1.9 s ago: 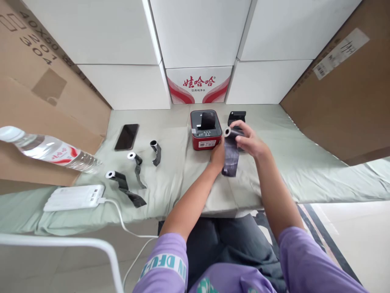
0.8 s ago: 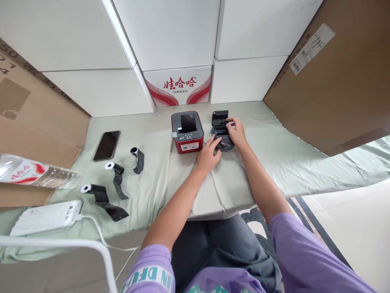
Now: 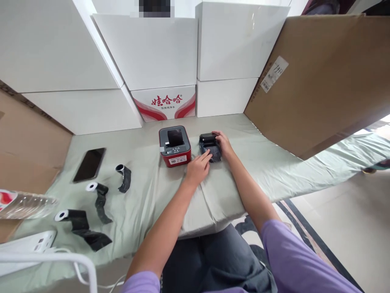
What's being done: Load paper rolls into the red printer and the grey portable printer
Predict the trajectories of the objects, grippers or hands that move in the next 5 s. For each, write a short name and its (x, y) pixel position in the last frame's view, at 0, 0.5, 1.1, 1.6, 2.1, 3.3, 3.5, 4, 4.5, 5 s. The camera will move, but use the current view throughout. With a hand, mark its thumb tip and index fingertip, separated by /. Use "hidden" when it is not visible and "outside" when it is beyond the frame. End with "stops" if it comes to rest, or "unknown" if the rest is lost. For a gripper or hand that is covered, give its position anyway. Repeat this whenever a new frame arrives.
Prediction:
left hand: (207, 162)/(212, 154) (206, 161)/(211, 152) (204, 164)/(206, 146) (204, 163)/(199, 146) stops
right hand: (216, 138)/(212, 133) (211, 141)/(210, 135) (213, 146)/(211, 131) (215, 144)/(214, 131) (215, 143)/(213, 132) (212, 143)/(209, 132) (212, 143)/(209, 133) (213, 140)/(210, 131) (214, 139)/(212, 130) (217, 145)/(211, 134)

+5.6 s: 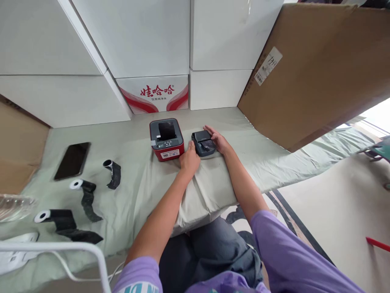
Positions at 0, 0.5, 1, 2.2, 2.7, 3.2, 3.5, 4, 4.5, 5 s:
black paper roll: hidden hidden (202, 138) (120, 154) (124, 157) (127, 160) stops
white paper roll with dark tail: (82, 186) (82, 186) (82, 186) (82, 186) (82, 186) (53, 199) (155, 157) (205, 131) (202, 133) (201, 137)
right hand: (212, 139)/(204, 127) (209, 136)/(207, 128) (205, 135)/(201, 133) (124, 149)/(113, 148) (95, 163)/(83, 164) (61, 197)/(47, 192) (150, 163)/(153, 152) (206, 135)/(206, 130) (203, 136)/(201, 133) (206, 131)/(200, 135)

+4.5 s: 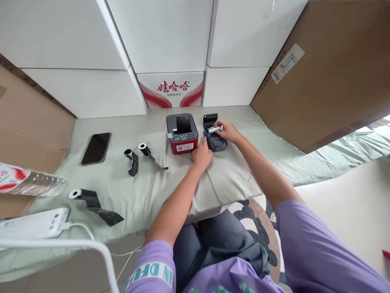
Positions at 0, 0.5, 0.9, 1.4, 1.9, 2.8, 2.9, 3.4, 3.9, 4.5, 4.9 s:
right hand: (216, 132)/(214, 129) (219, 128)/(213, 131) (218, 121)/(212, 116) (220, 135)/(215, 133) (218, 133)/(215, 134) (216, 136)/(216, 137) (217, 137)/(216, 137) (212, 138)/(210, 128) (211, 136)/(210, 126) (225, 124)/(217, 123) (225, 124)/(217, 124)

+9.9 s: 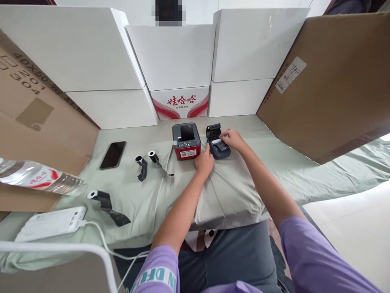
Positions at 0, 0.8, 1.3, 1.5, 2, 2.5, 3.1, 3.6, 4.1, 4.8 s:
white paper roll with dark tail: (217, 142) (216, 133) (111, 172) (120, 186) (120, 184) stops
black paper roll with long tail: (99, 196) (99, 196) (99, 196) (99, 196) (80, 200) (218, 137) (216, 137) (215, 140) (219, 144) hidden
right hand: (221, 137)/(218, 138) (215, 135)/(218, 133) (113, 178)/(108, 173) (118, 185)/(112, 184) (80, 200)/(74, 201) (216, 142)/(219, 134) (218, 141)/(216, 136) (219, 135)/(217, 133) (226, 128)/(223, 129) (218, 136)/(217, 133)

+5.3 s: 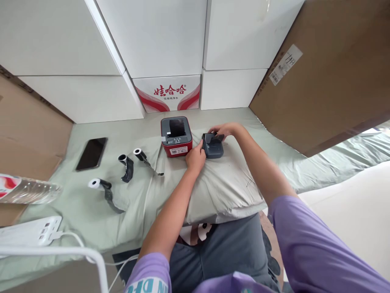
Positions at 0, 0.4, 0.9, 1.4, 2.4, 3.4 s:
left hand: (201, 150)/(202, 140) (200, 150)/(202, 140) (200, 150)/(202, 141) (200, 150)/(202, 141) (200, 151)/(202, 142) (161, 138)/(157, 129)
right hand: (213, 143)/(209, 136) (211, 140)/(209, 133) (219, 134)/(217, 130) (220, 139)/(218, 133) (222, 139)/(220, 134) (223, 134)/(220, 133)

